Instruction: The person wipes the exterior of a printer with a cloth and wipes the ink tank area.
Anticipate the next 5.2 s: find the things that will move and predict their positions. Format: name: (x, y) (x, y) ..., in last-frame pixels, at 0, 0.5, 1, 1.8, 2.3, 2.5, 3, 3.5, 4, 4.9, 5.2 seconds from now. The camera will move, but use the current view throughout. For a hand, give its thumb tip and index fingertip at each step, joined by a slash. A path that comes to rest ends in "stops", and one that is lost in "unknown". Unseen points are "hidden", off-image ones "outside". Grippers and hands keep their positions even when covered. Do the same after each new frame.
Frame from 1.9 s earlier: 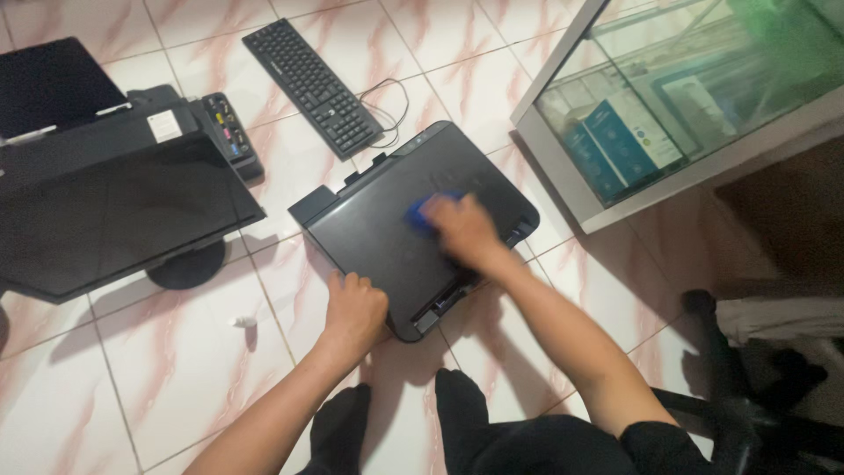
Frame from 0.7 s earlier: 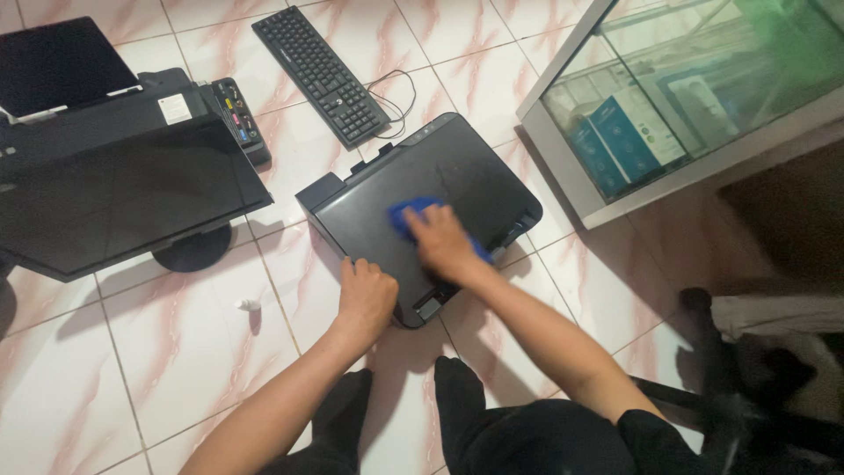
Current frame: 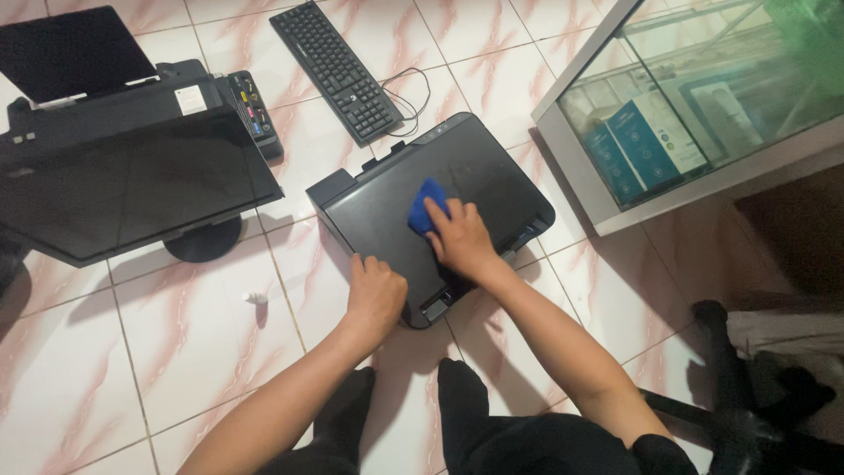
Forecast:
blue cloth: (429, 208) (504, 149) (456, 163) (458, 134) (437, 140) (382, 171) (480, 120) (480, 119) (456, 133) (473, 124) (415, 183)
left hand: (391, 288)/(386, 284) (388, 290)/(387, 284) (387, 290)/(385, 284) (389, 290)/(387, 286) (389, 291)/(388, 287) (389, 291)/(387, 287) (389, 288)/(385, 285) (388, 289)/(385, 284) (349, 260)/(352, 254) (358, 249)/(344, 241) (356, 245)/(341, 237)
right hand: (432, 236)/(428, 201) (496, 162)/(500, 139) (462, 181)/(451, 165) (453, 158)/(450, 134) (436, 159)/(431, 135) (390, 202)/(375, 182) (474, 143)/(470, 115) (479, 138)/(474, 115) (462, 153)/(449, 126) (469, 154)/(461, 127) (431, 216)/(411, 184)

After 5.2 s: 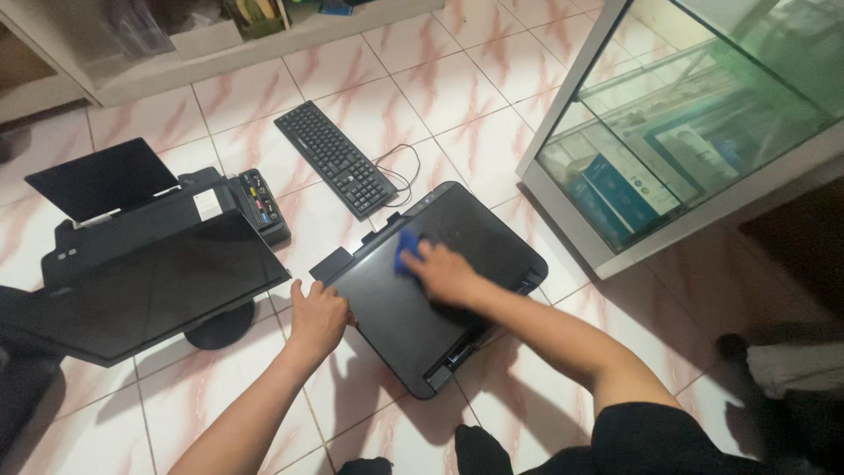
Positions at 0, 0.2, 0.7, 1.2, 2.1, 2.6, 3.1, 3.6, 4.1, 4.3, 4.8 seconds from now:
blue cloth: (407, 252) (413, 257) (427, 201) (364, 247) (383, 238) (363, 346) (334, 275) (397, 342) (422, 374) (398, 332) (364, 266)
left hand: (355, 321)/(340, 315) (355, 321)/(342, 315) (350, 320)/(337, 313) (340, 316)/(335, 315) (350, 319)/(334, 310) (321, 317)/(317, 316) (338, 300)/(320, 265) (399, 371)/(388, 348) (420, 387)/(408, 369) (396, 345)/(381, 334) (359, 279)/(349, 267)
right hand: (427, 281)/(403, 254) (435, 287)/(408, 263) (433, 222)/(428, 205) (376, 264)/(363, 251) (396, 268)/(385, 243) (393, 365)/(360, 355) (352, 289)/(327, 268) (426, 353)/(396, 340) (446, 370)/(417, 358) (415, 329)/(392, 316) (379, 266)/(357, 253)

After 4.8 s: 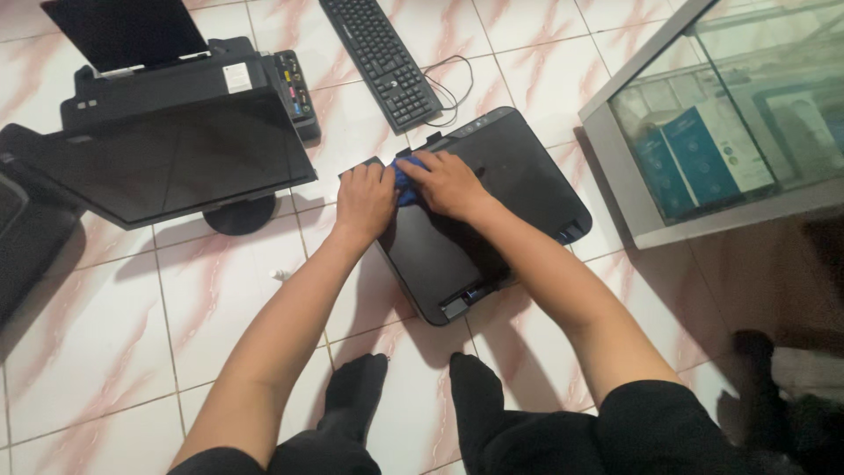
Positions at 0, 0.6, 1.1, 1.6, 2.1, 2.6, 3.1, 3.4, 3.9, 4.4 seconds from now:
blue cloth: (406, 179) (465, 266) (480, 268) (462, 216) (524, 149) (568, 191) (569, 213) (544, 199) (416, 246) (452, 251)
left hand: (398, 193)/(390, 178) (461, 296)/(453, 268) (462, 266)/(470, 251) (419, 261)/(414, 249) (408, 261)/(405, 254) (410, 262)/(405, 254) (409, 262)/(406, 254) (405, 262)/(405, 255) (389, 237)/(397, 230) (446, 226)/(450, 225)
right hand: (422, 183)/(401, 164) (487, 277)/(463, 256) (479, 290)/(481, 253) (469, 247)/(453, 219) (517, 175)/(518, 143) (558, 208)/(569, 179) (575, 199)/(582, 175) (534, 210)/(548, 185) (423, 281)/(414, 251) (447, 264)/(474, 202)

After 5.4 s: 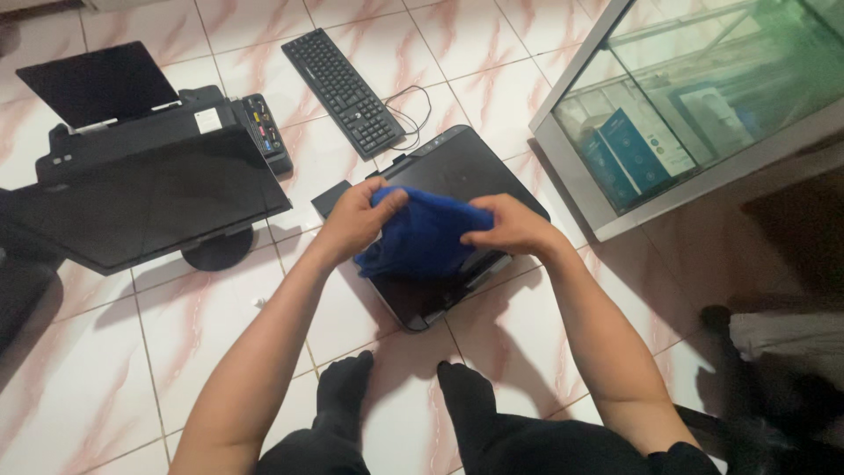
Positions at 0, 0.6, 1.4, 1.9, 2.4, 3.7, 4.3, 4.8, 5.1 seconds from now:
blue cloth: (422, 234) (428, 222) (431, 243) (411, 239) (396, 243) (419, 240) (522, 191) (403, 293) (390, 312)
left hand: (403, 199)/(398, 206) (376, 246)/(396, 231) (414, 253)/(417, 239) (406, 260)/(412, 239) (392, 242)/(375, 230) (373, 270)/(370, 263) (369, 273)/(362, 268) (367, 271)/(361, 271) (366, 271)/(361, 263)
right hand: (467, 244)/(464, 228) (481, 240)/(475, 222) (451, 239)/(480, 217) (420, 232)/(432, 221) (418, 253)/(405, 241) (424, 278)/(417, 242) (518, 211)/(525, 184) (414, 319)/(396, 293) (409, 329)/(385, 318)

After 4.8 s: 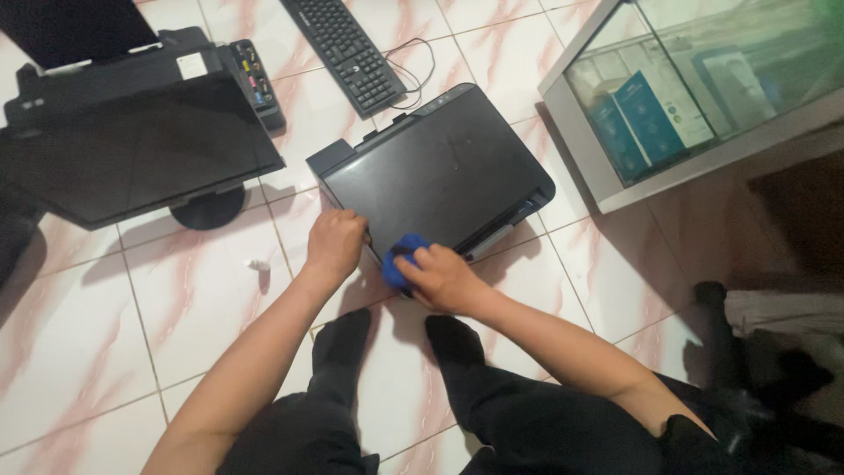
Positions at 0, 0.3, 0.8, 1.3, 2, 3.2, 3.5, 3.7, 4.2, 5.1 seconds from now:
blue cloth: (404, 261) (390, 280) (337, 184) (409, 130) (388, 154) (450, 180) (438, 216) (528, 171) (450, 204) (510, 196)
black printer with flat scanner lid: (433, 187) (433, 187) (433, 187) (433, 187) (433, 187) (433, 187) (433, 187) (433, 187) (433, 187) (428, 205)
left hand: (366, 237)/(360, 237) (365, 237)/(360, 228) (325, 206)/(317, 188) (345, 212)/(340, 195) (348, 207)/(339, 205) (335, 206)/(336, 207) (331, 207)/(332, 208) (332, 208)/(332, 208) (341, 216)/(335, 210) (332, 189)/(332, 195)
right hand: (414, 288)/(396, 262) (408, 298)/(384, 286) (355, 200)/(337, 177) (413, 153)/(415, 127) (394, 174)/(382, 150) (448, 202)/(449, 188) (446, 241)/(435, 214) (515, 192)/(518, 166) (456, 227)/(452, 196) (504, 203)/(532, 193)

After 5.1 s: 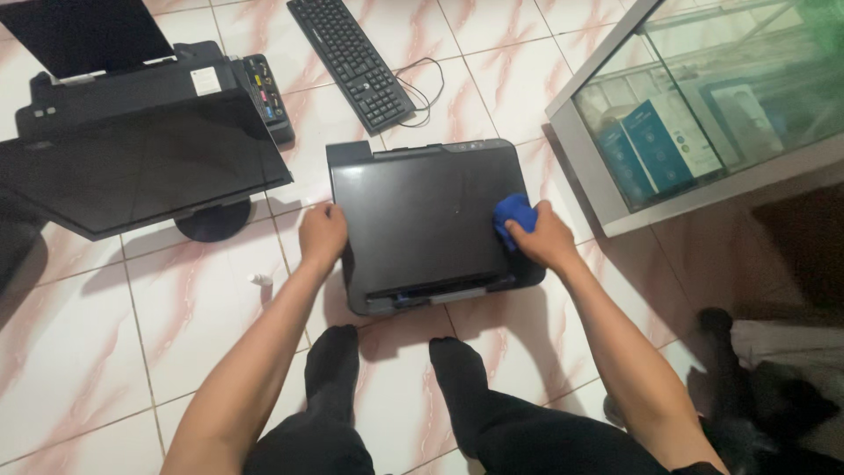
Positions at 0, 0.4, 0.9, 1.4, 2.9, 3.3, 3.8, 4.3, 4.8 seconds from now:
blue cloth: (514, 218) (497, 195) (460, 224) (453, 223) (350, 237) (369, 184) (502, 166) (443, 201) (402, 240)
left hand: (337, 207)/(337, 212) (333, 227)/(324, 210) (343, 253)/(338, 233) (348, 254)/(343, 231) (340, 256)/(327, 256) (333, 258)/(322, 254) (337, 259)/(324, 262) stops
right hand: (509, 225)/(537, 215) (492, 214)/(516, 189) (451, 234)/(489, 207) (439, 270)/(440, 212) (364, 273)/(343, 241) (367, 208)/(361, 176) (488, 180)/(500, 152) (425, 226)/(432, 196) (417, 274)/(401, 240)

